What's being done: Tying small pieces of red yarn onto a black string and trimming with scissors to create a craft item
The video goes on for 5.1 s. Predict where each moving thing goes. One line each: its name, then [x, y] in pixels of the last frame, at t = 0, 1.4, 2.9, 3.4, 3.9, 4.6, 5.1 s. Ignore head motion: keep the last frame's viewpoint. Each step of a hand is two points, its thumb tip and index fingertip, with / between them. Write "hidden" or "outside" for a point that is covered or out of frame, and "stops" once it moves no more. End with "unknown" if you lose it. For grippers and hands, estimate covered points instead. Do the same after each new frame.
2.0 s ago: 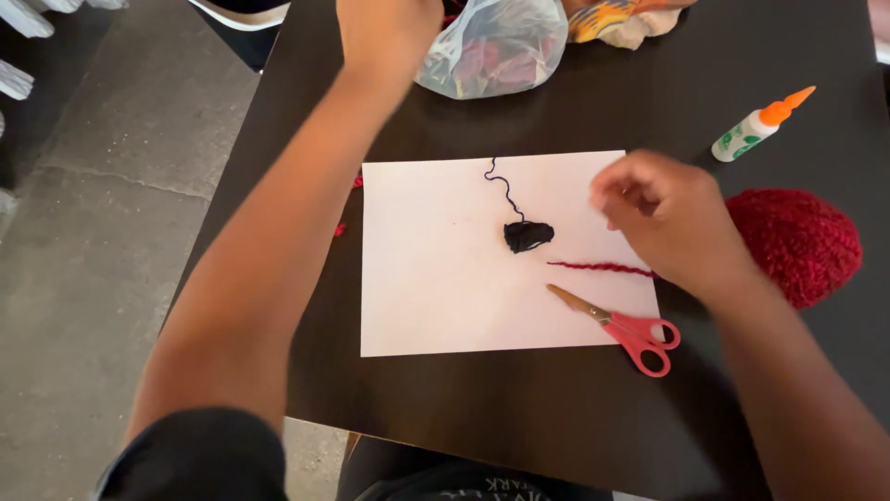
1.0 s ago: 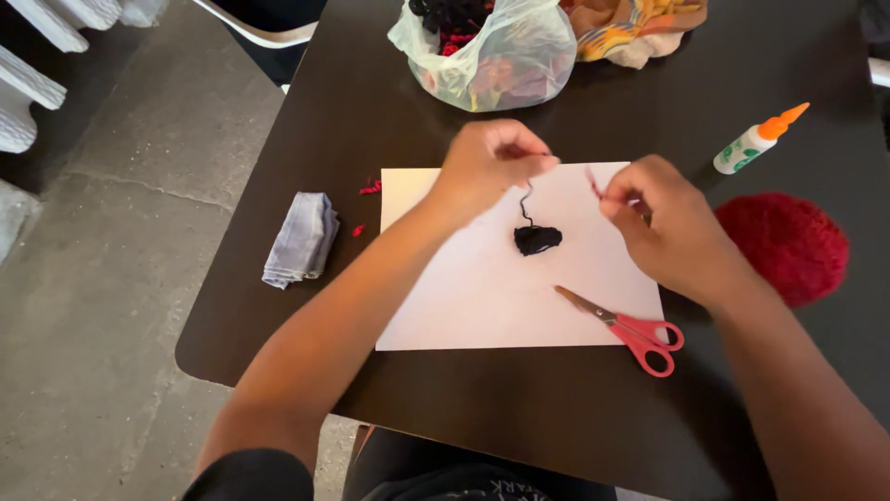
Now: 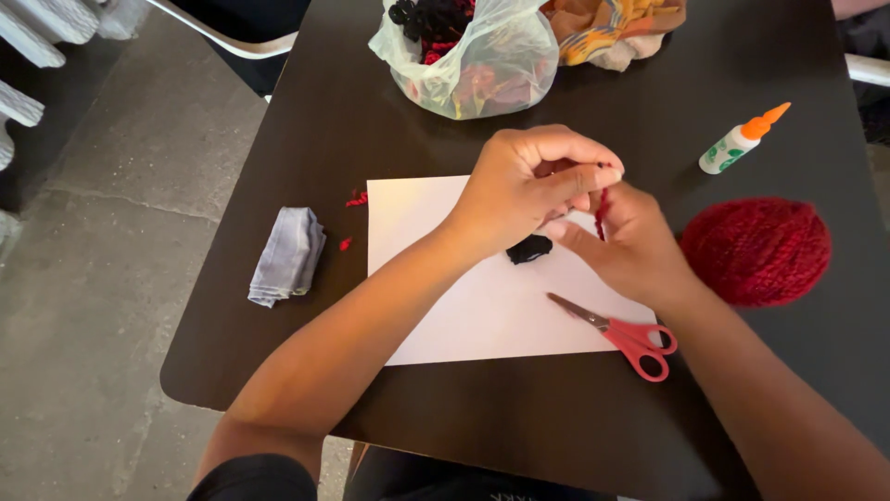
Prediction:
small black yarn bundle: [528, 249] [608, 246] [616, 253] [609, 265] [603, 275] [632, 274] [612, 263]
red and black yarn loops: hidden hidden hidden [585, 140] [585, 135] [611, 208] [554, 83]
left hand: [606, 170]/[614, 171] [590, 153]/[596, 145] [581, 260]/[597, 255] [594, 174]/[611, 130] [559, 162]/[595, 155] [576, 230]/[640, 198] [551, 117]/[567, 45]
right hand: [550, 224]/[552, 218] [625, 166]/[620, 171] [624, 196]/[622, 188] [582, 210]/[569, 207] [607, 196]/[598, 188] [636, 185]/[628, 166] [587, 203]/[581, 192]

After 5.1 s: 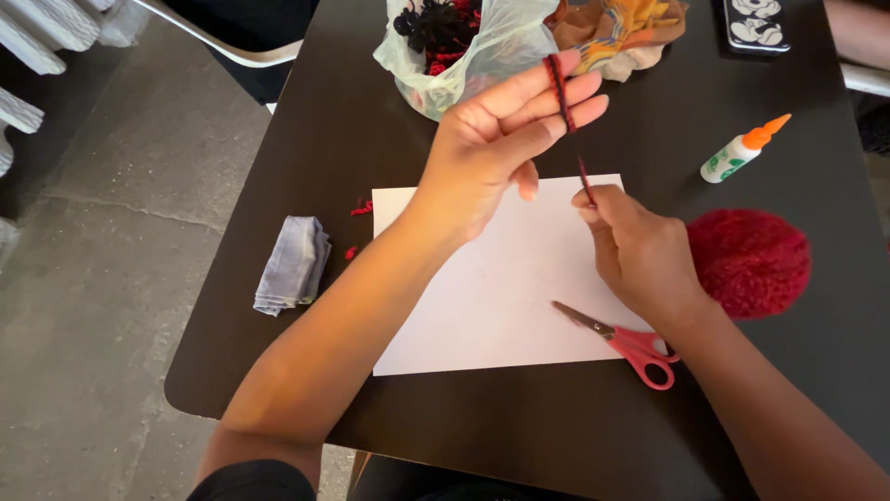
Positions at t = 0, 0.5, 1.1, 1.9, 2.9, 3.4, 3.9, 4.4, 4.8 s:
small black yarn bundle: [620, 270] [601, 260] [601, 278] hidden hidden hidden [591, 251] [542, 242] [555, 253]
red and black yarn loops: [560, 93] [604, 174] [613, 179] [605, 201] [561, 128] [589, 199] [540, 173] [520, 180] [529, 186]
left hand: [559, 127]/[575, 56] [575, 193]/[608, 189] [593, 207]/[641, 154] [588, 221]/[568, 221] [555, 100]/[585, 88] [597, 211]/[571, 236] [564, 139]/[541, 177] [549, 141]/[529, 180] [558, 156]/[537, 190]
right hand: [592, 211]/[586, 200] [657, 190]/[641, 185] [598, 211]/[600, 239] [657, 173]/[647, 181] [590, 223]/[584, 226] [632, 186]/[627, 194] [588, 226]/[616, 192] [640, 241]/[630, 158] [649, 374]/[668, 349]

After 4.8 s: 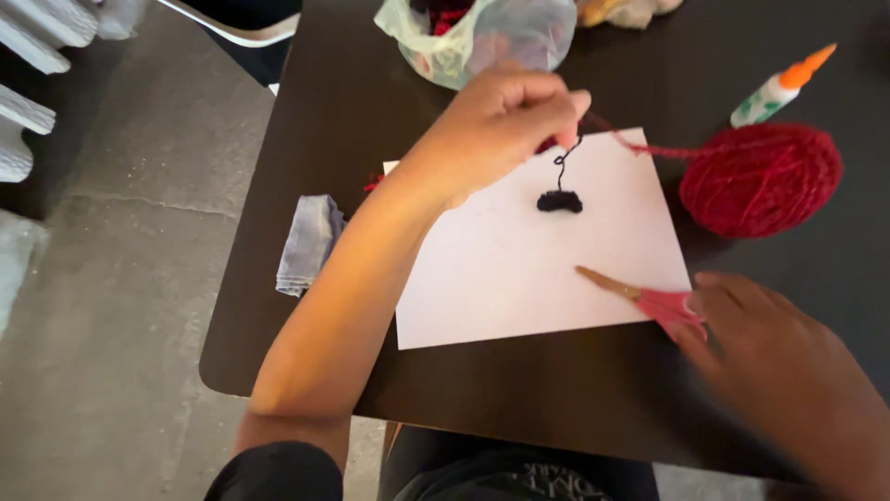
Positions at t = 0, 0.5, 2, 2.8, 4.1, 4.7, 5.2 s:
pink-handled scissors: [645, 299] [644, 303] [603, 280] [659, 244] [627, 310] stops
ball of red yarn: [761, 180] [761, 180] [761, 180] [761, 180] [721, 173] [830, 174] [830, 174]
small black yarn bundle: [559, 202] [559, 202] [559, 202] [559, 202] [559, 226] [520, 217] [517, 215]
red and black yarn loops: [548, 143] [546, 157] [611, 168] [669, 203] [510, 46] [528, 89] [483, 48]
left hand: [577, 109]/[556, 147] [559, 126]/[552, 156] [626, 132]/[595, 182] [673, 180]/[635, 225] [496, 8]/[506, 66] [540, 37]/[526, 85] outside/[483, 41]
right hand: [678, 334]/[698, 307] [694, 335]/[694, 314] [623, 325]/[543, 339] [704, 320]/[593, 321] [656, 179]/[771, 88] [703, 212]/[712, 128] [633, 121]/[627, 132]

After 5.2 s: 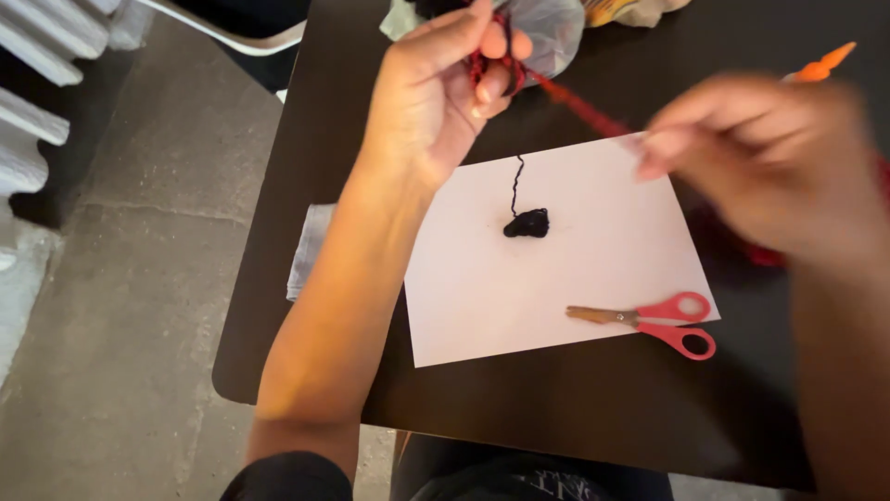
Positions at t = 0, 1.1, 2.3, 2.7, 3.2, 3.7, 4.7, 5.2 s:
red and black yarn loops: [495, 58] [589, 181] [560, 156] [577, 183] [606, 168] [583, 134] [631, 160] [638, 166]
left hand: [490, 8]/[496, 51] [628, 140]/[617, 185] [589, 111]/[586, 154] [618, 145]/[613, 181] [625, 125]/[633, 164] [600, 95]/[606, 129] [642, 117]/[653, 153] [635, 129]/[656, 161]
right hand: [650, 129]/[643, 140] [652, 137]/[650, 152] [667, 142]/[656, 162] [646, 149]/[640, 171] [655, 112]/[626, 160] [641, 119]/[639, 86] [636, 115]/[671, 79] [642, 188]/[604, 120]

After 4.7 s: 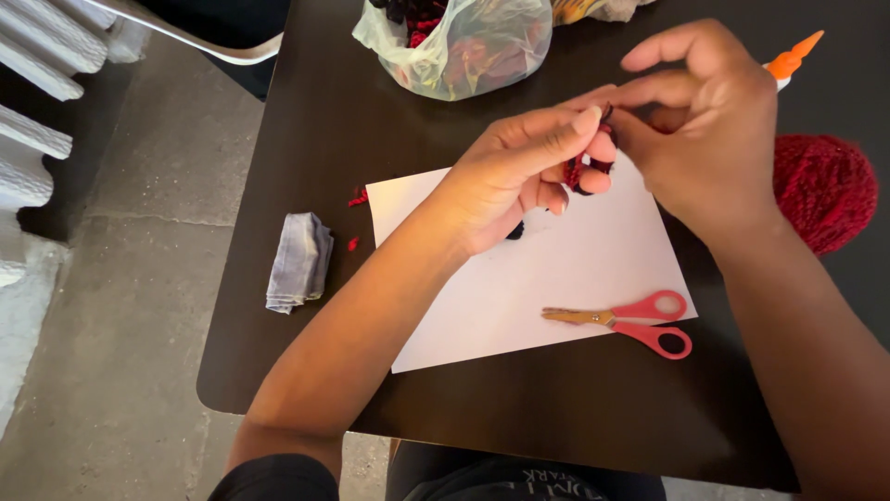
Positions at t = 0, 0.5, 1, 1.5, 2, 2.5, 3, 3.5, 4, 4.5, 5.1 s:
pink-handled scissors: [617, 320] [617, 320] [617, 320] [617, 320] [617, 320] [617, 320] [617, 320] [617, 320] [617, 320] [619, 325] [607, 263]
red and black yarn loops: [588, 161] [596, 168] [592, 143] [586, 127] [590, 121] [593, 126] [570, 126] [564, 141] [514, 157] [520, 160] [535, 187]
left hand: [588, 120]/[607, 155] [586, 131]/[612, 162] [568, 113]/[607, 132] [562, 97]/[599, 114] [561, 97]/[591, 112] [582, 105]/[592, 123] [566, 119]/[570, 116] [574, 139]/[573, 148] [520, 158]/[514, 169] [525, 162]/[520, 172] [545, 183]/[536, 201]
right hand: [595, 114]/[625, 77] [604, 189]/[563, 121] [598, 147]/[595, 110] [629, 143]/[639, 89] [570, 125]/[567, 138] [642, 94]/[643, 98] [603, 142]/[596, 154] [667, 121]/[638, 143] [671, 324]/[663, 310] [673, 353]/[671, 323] [646, 319]/[592, 354]

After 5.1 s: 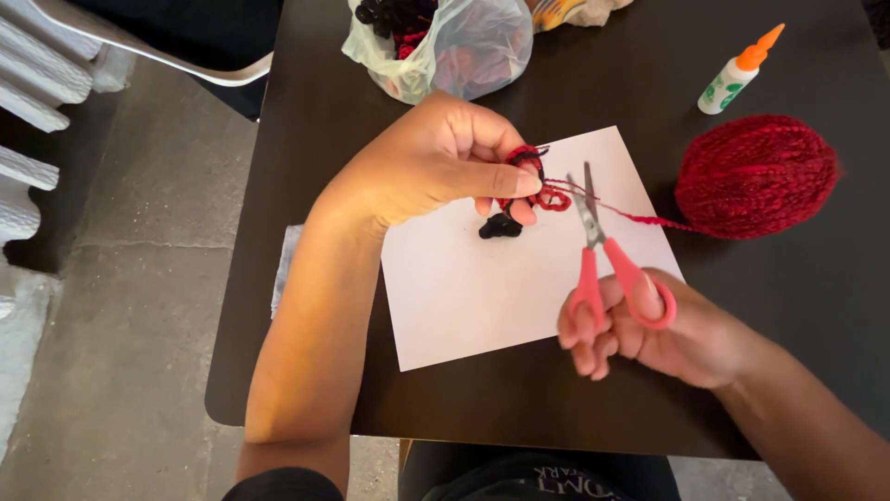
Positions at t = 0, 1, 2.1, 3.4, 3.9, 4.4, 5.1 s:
pink-handled scissors: [601, 250] [610, 308] stops
red and black yarn loops: [528, 185] [539, 152] [517, 91] [521, 144] [532, 136] [508, 126] [530, 133]
left hand: [537, 181]/[530, 198] [548, 147]/[538, 159] [538, 99]/[513, 129] [518, 160]/[486, 162] [533, 122]/[518, 144] [517, 118]/[507, 134] [512, 152]/[533, 134]
right hand: [642, 301]/[593, 341] [600, 178]/[609, 183] [583, 106]/[559, 111] [563, 131]/[547, 142] [562, 136]/[563, 143] [599, 135]/[575, 144] [561, 130]/[562, 93]

